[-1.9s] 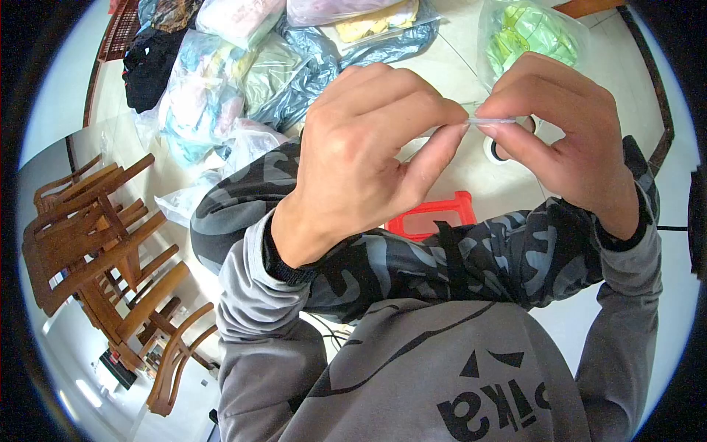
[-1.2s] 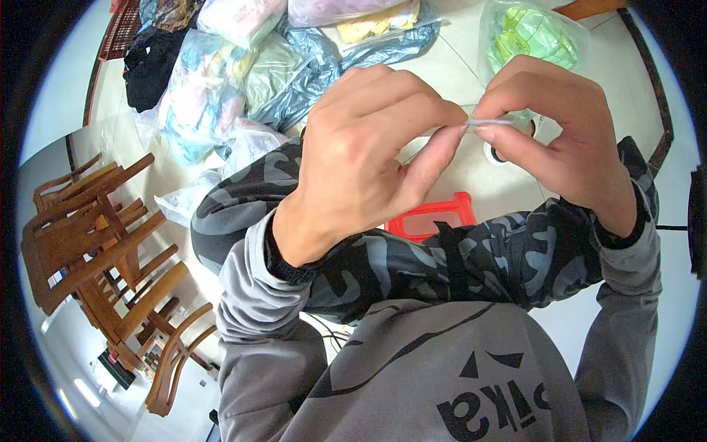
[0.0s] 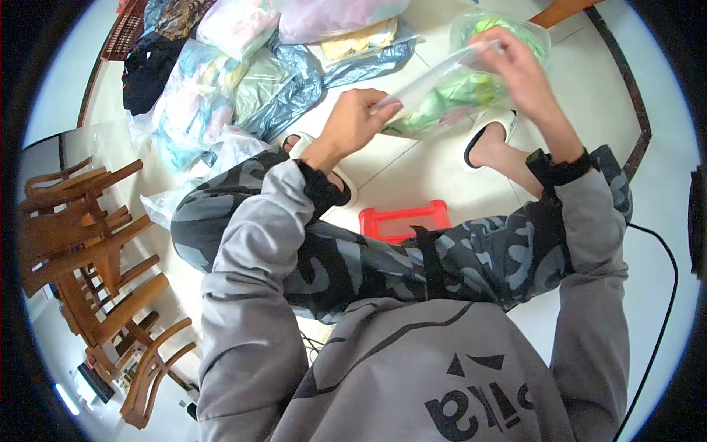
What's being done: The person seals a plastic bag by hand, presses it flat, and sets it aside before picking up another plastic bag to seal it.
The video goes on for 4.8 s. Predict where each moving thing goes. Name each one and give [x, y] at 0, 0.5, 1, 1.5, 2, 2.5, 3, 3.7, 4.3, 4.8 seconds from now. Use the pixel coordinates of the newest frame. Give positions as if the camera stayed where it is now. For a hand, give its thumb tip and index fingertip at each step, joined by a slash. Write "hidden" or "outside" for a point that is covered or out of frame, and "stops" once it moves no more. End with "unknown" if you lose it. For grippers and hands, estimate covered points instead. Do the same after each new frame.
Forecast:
clear plastic bag with green cloth: [444, 97] [411, 94] [421, 88] [430, 76] [419, 74] [413, 69] [410, 109] [403, 59] [395, 60] [387, 58]
left hand: [400, 107]/[395, 106] [325, 63]/[340, 67] [395, 78]/[400, 83] [400, 57]/[409, 60] [397, 54]/[402, 49] [396, 60]/[404, 40] [384, 58]/[424, 25] [394, 56]/[398, 48] [374, 48]/[372, 41] [335, 29]/[331, 24]
right hand: [477, 44]/[474, 45] [523, 42]/[509, 41] [454, 62]/[449, 52] [430, 43]/[428, 48] [416, 41]/[413, 35] [418, 37]/[416, 31] [428, 48]/[430, 26] [423, 47]/[417, 39] [413, 57]/[409, 47] [415, 52]/[420, 45]

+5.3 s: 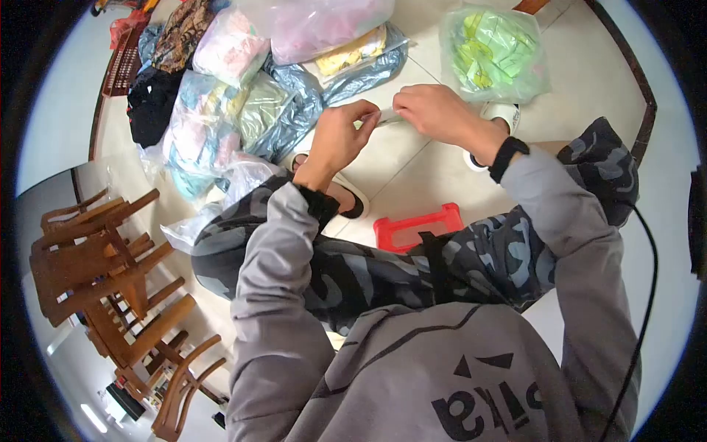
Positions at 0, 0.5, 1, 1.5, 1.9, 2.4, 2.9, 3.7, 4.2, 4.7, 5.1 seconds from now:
clear plastic bag with green cloth: [387, 117] [382, 145] [380, 150] [383, 150] [385, 149] stops
left hand: [377, 116]/[373, 111] [372, 144]/[370, 140] [370, 154]/[369, 154] [375, 153]/[374, 152] [373, 153]/[373, 153] [374, 153]/[372, 153] [377, 147]/[376, 139] [381, 148]/[379, 148] [383, 151]/[381, 152] [386, 148]/[385, 147] [370, 145]/[367, 147]
right hand: [400, 110]/[404, 108] [392, 140]/[393, 139] [387, 144]/[388, 142] [389, 146]/[389, 146] [390, 147]/[391, 148] [394, 147]/[390, 147] [403, 141]/[405, 139] [401, 143]/[403, 142] [403, 142]/[403, 141] [400, 144]/[399, 142] [406, 137]/[406, 135]

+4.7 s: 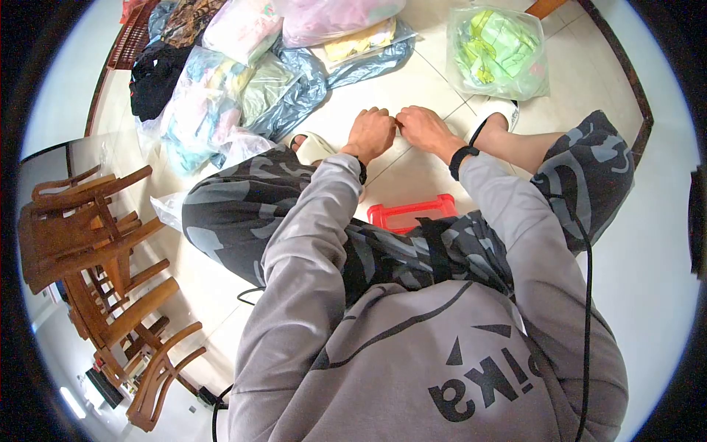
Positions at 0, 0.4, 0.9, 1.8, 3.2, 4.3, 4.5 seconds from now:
clear plastic bag with green cloth: [397, 130] [392, 128] [400, 129] [405, 132] [356, 142] [361, 140] [361, 140]
left hand: [389, 129]/[388, 129] [374, 124]/[371, 127] [391, 126]/[389, 127] [398, 129]/[397, 128] [404, 138]/[402, 138] stops
right hand: [404, 126]/[403, 125] [410, 120]/[410, 118] [409, 124]/[409, 122] [411, 125]/[411, 123] [421, 132]/[422, 134] stops

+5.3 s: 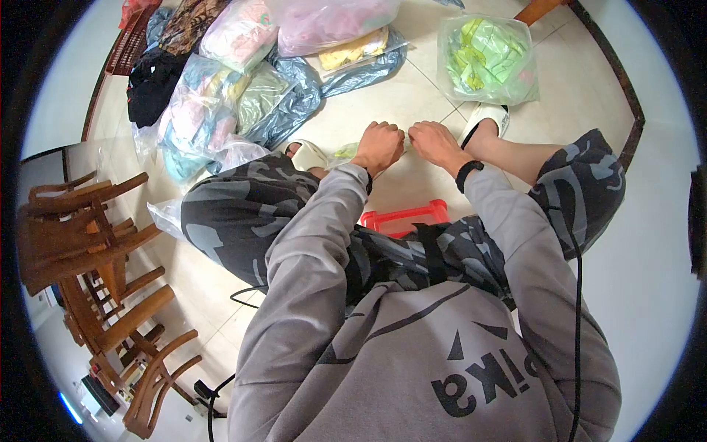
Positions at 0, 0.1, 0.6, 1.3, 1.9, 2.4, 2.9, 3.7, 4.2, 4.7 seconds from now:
clear plastic bag with green cloth: [353, 149] [352, 149] [351, 150] [347, 152] [347, 154] [347, 153] [393, 138] [376, 140] [376, 133] [371, 129]
left hand: [399, 142]/[396, 143] [400, 142]/[397, 143] [407, 140]/[404, 136] [404, 136]/[402, 133] [402, 138]/[400, 136] [398, 138]/[396, 140] [372, 142]/[370, 141] [368, 159]/[369, 153] [363, 155]/[360, 155] [371, 142]/[356, 125]
right hand: [415, 139]/[415, 138] [414, 138]/[414, 137] [415, 139]/[417, 137] [410, 137]/[409, 136] [405, 140]/[405, 138] [407, 142]/[406, 138] [414, 130]/[413, 131] [409, 154]/[413, 155] [397, 147]/[390, 126] [384, 147]/[378, 124]

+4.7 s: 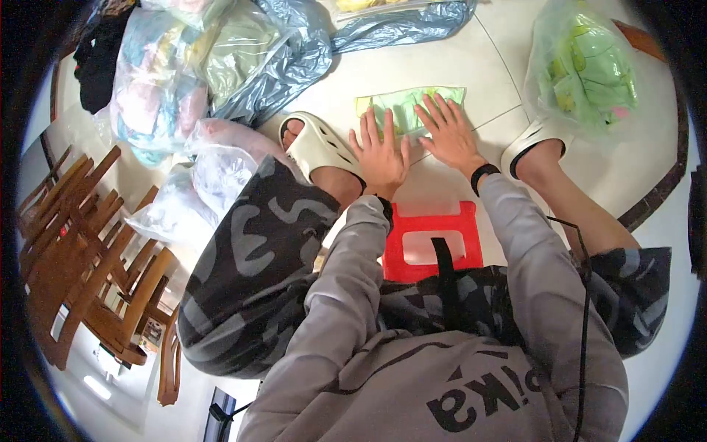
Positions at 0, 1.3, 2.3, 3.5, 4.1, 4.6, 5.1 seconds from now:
clear plastic bag with green cloth: [408, 115] [409, 103] [405, 102] [405, 101] [411, 106] [415, 98] [308, 39]
left hand: [406, 139]/[388, 111] [410, 123]/[404, 98] [405, 108]/[397, 84] [405, 108]/[388, 80] [365, 112]/[331, 106] [387, 115]/[384, 112] [288, 65]/[287, 54]
right hand: [421, 139]/[417, 106] [416, 124]/[412, 94] [412, 113]/[405, 84] [412, 111]/[407, 81] [494, 106]/[498, 93] [605, 327]/[614, 285] unknown

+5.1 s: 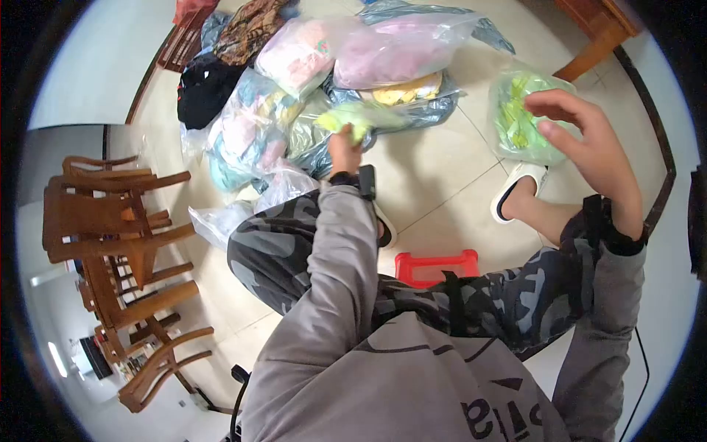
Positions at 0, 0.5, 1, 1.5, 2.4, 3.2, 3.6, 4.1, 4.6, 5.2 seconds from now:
clear plastic bag with green cloth: [359, 118] [340, 124] stops
clear plastic bag with green cloth: hidden [540, 106] [540, 106] [537, 103] [537, 124] [435, 105] [437, 70] [430, 71] [441, 65] [452, 47]
left hand: [348, 124]/[348, 121] [351, 158]/[353, 162] [354, 164]/[346, 170] [370, 170]/[374, 175] [353, 58]/[355, 58] [425, 113]/[434, 135] [432, 89]/[435, 108] [422, 67]/[423, 65] [421, 69]/[415, 69] [475, 106]/[461, 70]
right hand: [543, 123]/[530, 102] [511, 139]/[511, 125] [522, 150]/[523, 141] [516, 144]/[523, 139] [528, 97]/[532, 97] [451, 138]/[450, 128] [447, 99]/[447, 91] [451, 64]/[445, 69] [460, 89]/[461, 93] [454, 78]/[459, 90]

